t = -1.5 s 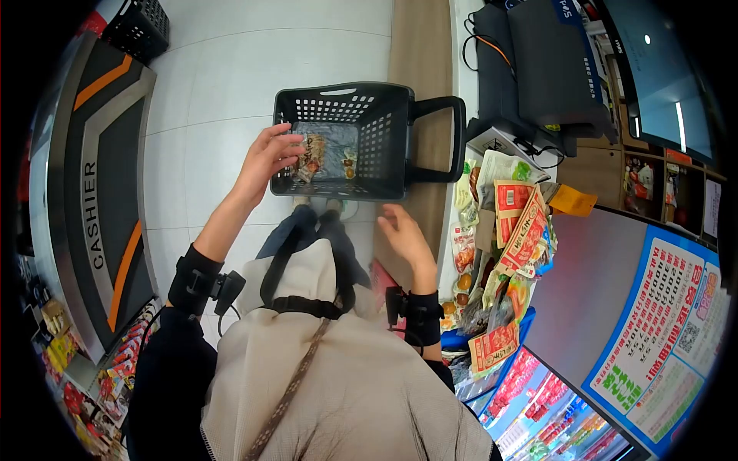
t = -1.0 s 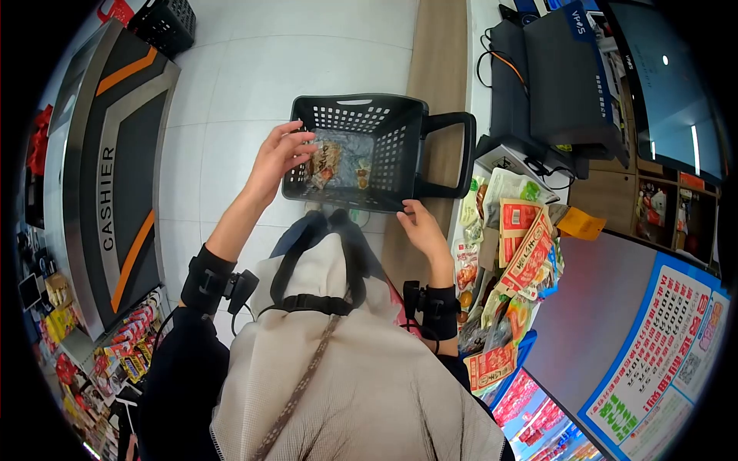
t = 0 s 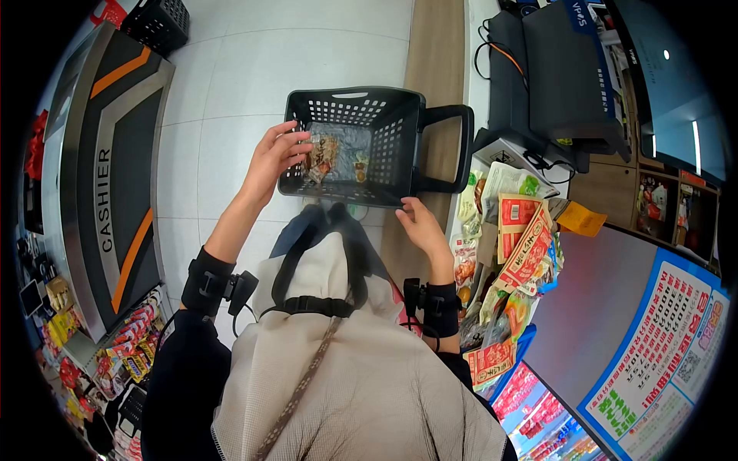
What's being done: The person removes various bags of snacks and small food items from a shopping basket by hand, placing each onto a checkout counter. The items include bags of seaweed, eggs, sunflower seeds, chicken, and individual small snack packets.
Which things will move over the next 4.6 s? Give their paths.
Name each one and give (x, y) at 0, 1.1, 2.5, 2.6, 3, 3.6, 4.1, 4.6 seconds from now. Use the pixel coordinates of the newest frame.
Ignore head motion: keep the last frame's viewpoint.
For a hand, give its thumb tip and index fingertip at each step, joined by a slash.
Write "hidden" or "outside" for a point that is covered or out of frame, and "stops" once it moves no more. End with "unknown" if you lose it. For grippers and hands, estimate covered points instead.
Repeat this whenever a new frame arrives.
chicken leg in clear bag with cream top: hidden hidden hidden hidden (320, 136) (355, 122) (434, 223) (483, 300)
left hand: (291, 134)/(296, 125) (304, 178)/(300, 173) (312, 147)/(310, 147) (311, 149)/(310, 149) (325, 148)/(324, 146) (321, 115)/(330, 105) (411, 202)/(427, 186) (474, 263)/(479, 248)
right hand: (400, 212)/(405, 200) (354, 194)/(356, 188) (362, 169)/(360, 163) (361, 169)/(359, 164) (360, 162)/(360, 159) (400, 177)/(411, 164) (443, 270)/(445, 254) (480, 325)/(480, 315)

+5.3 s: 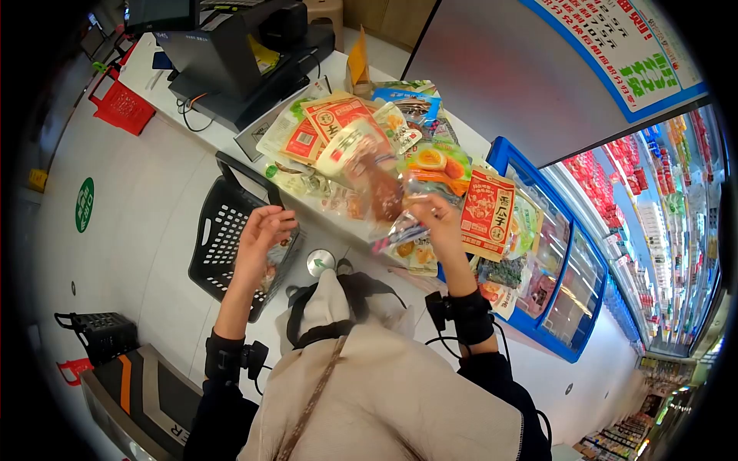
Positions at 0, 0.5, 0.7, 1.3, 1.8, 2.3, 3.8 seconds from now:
chicken leg in clear bag with cream top: (371, 179) (409, 128) (403, 128) (405, 132) (405, 131) (385, 136) (385, 136)
left hand: (275, 219)/(280, 211) (262, 227)/(268, 220) (260, 231)/(266, 223) (260, 233)/(267, 227) (259, 238)/(265, 232) (256, 246)/(261, 239) (248, 296)/(247, 296)
right hand: (414, 207)/(411, 199) (435, 137)/(428, 133) (424, 136)/(421, 134) (426, 147)/(427, 145) (431, 137)/(437, 135) (337, 164)/(335, 157) (258, 266)/(257, 266)

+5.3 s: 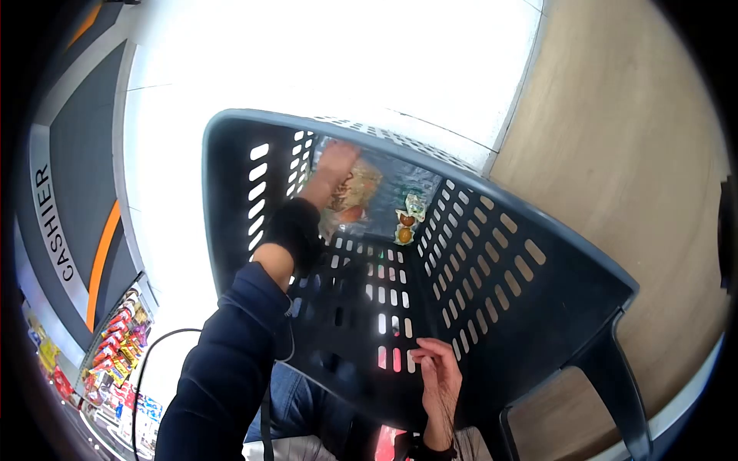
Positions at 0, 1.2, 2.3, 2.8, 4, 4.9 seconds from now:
large clear vacuum bag of pale snacks: (353, 187) outside hidden outside outside outside
right hand: (425, 355)/(423, 344) outside unknown

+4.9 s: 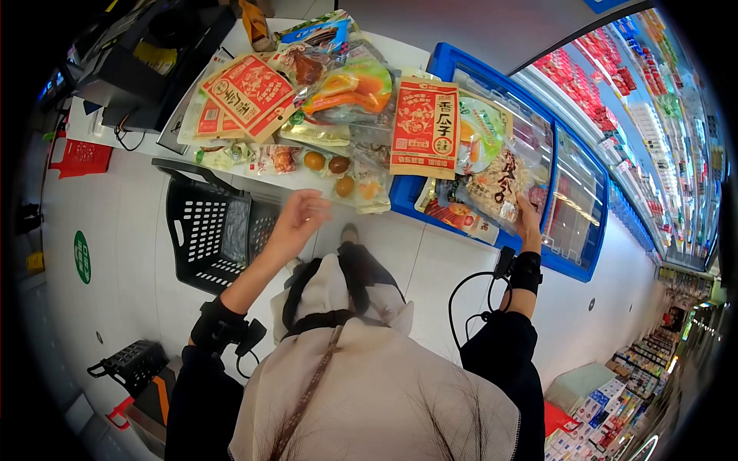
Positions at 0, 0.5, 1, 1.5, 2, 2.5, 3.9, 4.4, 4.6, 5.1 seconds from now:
large clear vacuum bag of pale snacks: (503, 184) (503, 185) (489, 194) stops
small braised egg packet: hidden hidden hidden hidden hidden hidden (252, 215) (258, 213) (255, 215) (225, 231)
small braised egg packet: hidden hidden hidden hidden hidden hidden (247, 214) (253, 212) (250, 215) (226, 231)
left hand: (322, 216)/(320, 195) (313, 222)/(312, 201) (260, 232)/(257, 214) (189, 283)/(185, 275) (204, 293)/(203, 293) (221, 293)/(219, 292) (253, 220)/(254, 214) (259, 213)/(259, 211) (254, 217)/(254, 211) (226, 231)/(222, 229)
right hand: (520, 192)/(513, 190) (517, 193)/(518, 193) (342, 175)/(337, 169) (229, 252)/(230, 254) (210, 259)/(213, 261) (225, 238)/(227, 241) (205, 213)/(206, 211) (212, 211)/(213, 210) (211, 212)/(212, 211) (203, 227)/(201, 226)

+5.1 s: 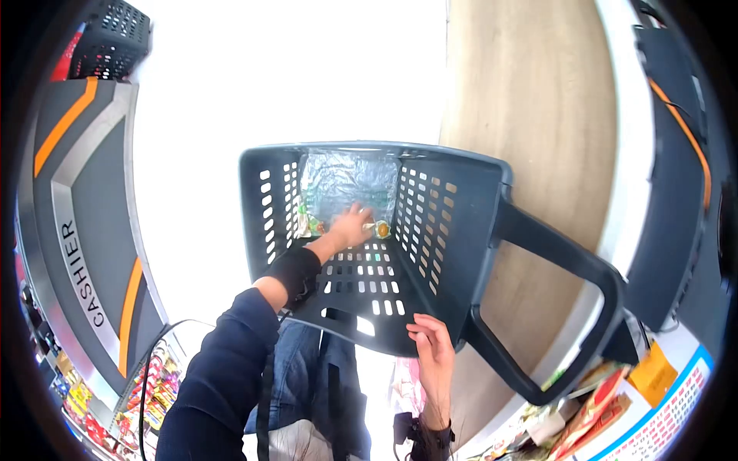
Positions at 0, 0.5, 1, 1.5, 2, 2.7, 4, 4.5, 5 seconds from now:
small braised egg packet: (367, 227) (376, 410) outside outside outside outside (491, 449) stops
small braised egg packet: (376, 257) (362, 420) outside outside (513, 452) (516, 432) (522, 426) stops
left hand: (369, 231)/(368, 215) (374, 416)/(391, 401) outside outside outside/(518, 448) (512, 445)/(523, 429) outside (396, 423)/(405, 412) (248, 351)/(245, 336)
right hand: (418, 335)/(418, 322) outside outside outside outside outside/(485, 459) outside outside (385, 423)/(383, 418)

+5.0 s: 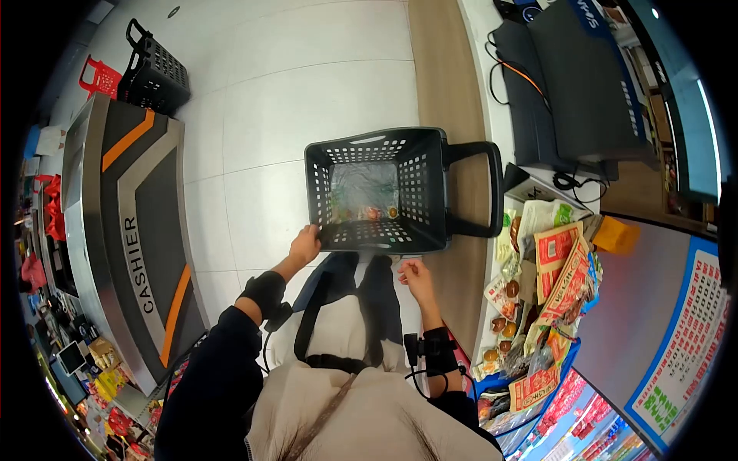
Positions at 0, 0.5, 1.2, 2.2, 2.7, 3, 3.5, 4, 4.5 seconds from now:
small white and green snack packet: (339, 212) (339, 212) (339, 212) (339, 202) (382, 195) (380, 198) (371, 195) (395, 232) (539, 237)
left hand: (317, 241)/(316, 231) (335, 231)/(335, 225) (340, 202)/(337, 196) (342, 194)/(341, 194) (367, 187)/(367, 185) (367, 186)/(368, 186) (359, 185)/(361, 185) (380, 218)/(379, 221) (433, 212)/(430, 219)
right hand: (404, 265)/(402, 265) (391, 236)/(389, 237) (387, 183)/(385, 185) (376, 194)/(376, 195) (378, 196)/(383, 192) (380, 197)/(383, 196) (379, 202)/(383, 199) (409, 247)/(413, 243) (545, 255)/(542, 242)

